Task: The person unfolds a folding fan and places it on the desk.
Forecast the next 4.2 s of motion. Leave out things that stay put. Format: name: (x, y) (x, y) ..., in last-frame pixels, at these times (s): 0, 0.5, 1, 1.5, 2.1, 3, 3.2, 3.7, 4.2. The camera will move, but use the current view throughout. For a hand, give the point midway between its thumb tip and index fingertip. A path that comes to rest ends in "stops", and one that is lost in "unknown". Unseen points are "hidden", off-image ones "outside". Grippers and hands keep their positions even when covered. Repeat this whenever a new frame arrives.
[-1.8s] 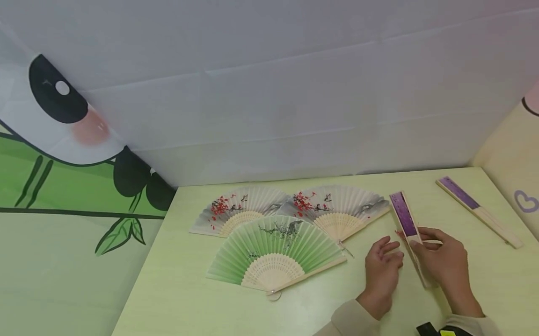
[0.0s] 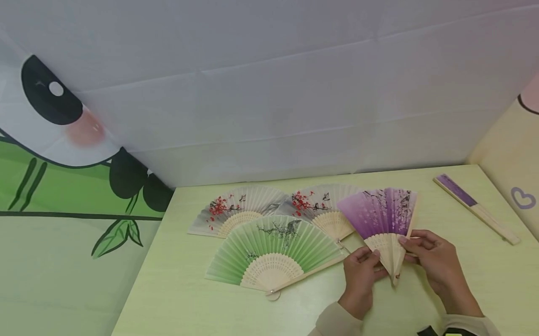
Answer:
purple floral folding fan: (384, 230) (388, 227) (392, 225) (404, 223) (410, 225) (411, 237) stops
left hand: (372, 248) (370, 248) (372, 250) (379, 253) (383, 261) (383, 271) (382, 273) (377, 273) (393, 252)
right hand: (393, 236) (402, 234) (412, 236) (429, 238) (441, 242) (440, 243) (447, 244) (465, 235) (477, 213)

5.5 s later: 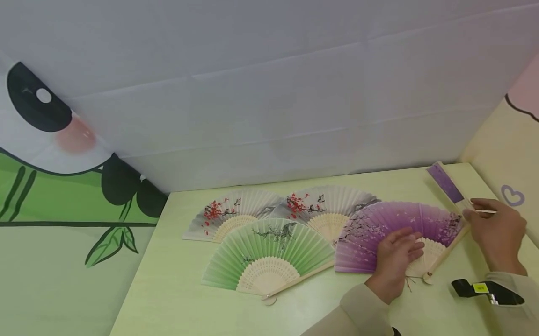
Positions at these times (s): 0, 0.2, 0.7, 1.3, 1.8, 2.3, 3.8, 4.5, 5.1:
light purple folding fan: (461, 203) (451, 206) (414, 218) (400, 230) (393, 231) (391, 226) (407, 214) (427, 195) (440, 186)
left hand: (406, 233) (406, 232) (401, 225) (393, 230) (386, 237) (377, 237) (369, 239) (384, 225) (397, 211)
right hand: (463, 207) (450, 209) (413, 219) (397, 227) (391, 230) (400, 231) (435, 237) (457, 222) unknown

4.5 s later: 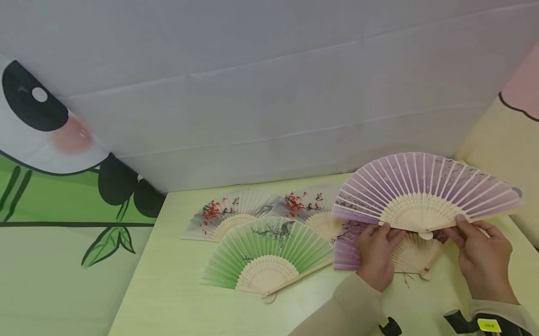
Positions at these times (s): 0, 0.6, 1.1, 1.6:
light purple folding fan: (424, 192) (436, 183) (432, 188) hidden
left hand: (381, 222) (394, 208) (395, 207) unknown

